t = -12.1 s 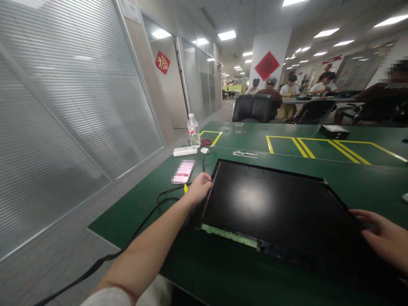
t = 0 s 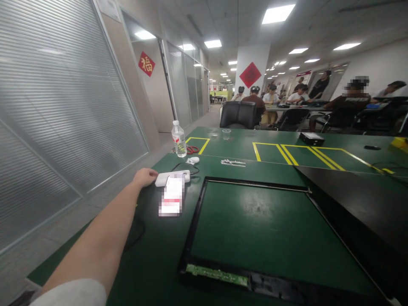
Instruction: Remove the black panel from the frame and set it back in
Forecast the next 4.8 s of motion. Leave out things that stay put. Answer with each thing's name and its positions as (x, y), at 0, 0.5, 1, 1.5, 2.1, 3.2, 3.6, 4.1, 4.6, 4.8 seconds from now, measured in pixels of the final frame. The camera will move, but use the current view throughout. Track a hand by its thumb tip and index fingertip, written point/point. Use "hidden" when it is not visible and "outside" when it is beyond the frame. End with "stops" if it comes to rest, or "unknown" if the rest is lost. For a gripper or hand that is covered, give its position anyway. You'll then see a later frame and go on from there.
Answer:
black flat panel: hidden hidden (356, 193) (272, 201) (247, 207) (250, 212) (249, 212) (250, 215) (255, 216) (256, 217)
left hand: (156, 181)/(159, 178) (190, 186)/(190, 177) (214, 209)/(213, 201) (190, 188)/(205, 192) (187, 193)/(193, 181) (194, 206)/(197, 192) (191, 205)/(193, 192) (195, 207)/(194, 196) (205, 206)/(199, 198) (205, 207)/(201, 199)

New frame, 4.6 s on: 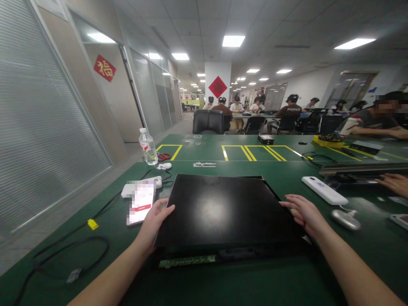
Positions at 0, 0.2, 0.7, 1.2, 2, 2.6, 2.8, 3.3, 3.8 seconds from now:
black flat panel: (223, 207) (223, 207) (226, 207) (229, 209) (231, 209) (231, 209) (231, 209) (230, 209) (229, 211)
right hand: (287, 197)/(287, 197) (287, 198)/(287, 197) (283, 200)/(282, 199) (279, 203)/(280, 203) (280, 206)/(280, 204) stops

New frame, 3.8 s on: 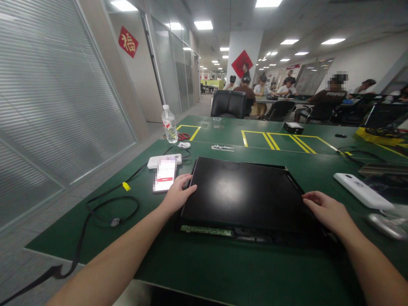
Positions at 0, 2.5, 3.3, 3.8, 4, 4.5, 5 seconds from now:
left hand: (195, 185)/(195, 177) (194, 191)/(197, 181) (188, 190)/(186, 193) (187, 184)/(187, 186) (190, 181)/(187, 182) (189, 179)/(186, 178) (188, 178)/(187, 177)

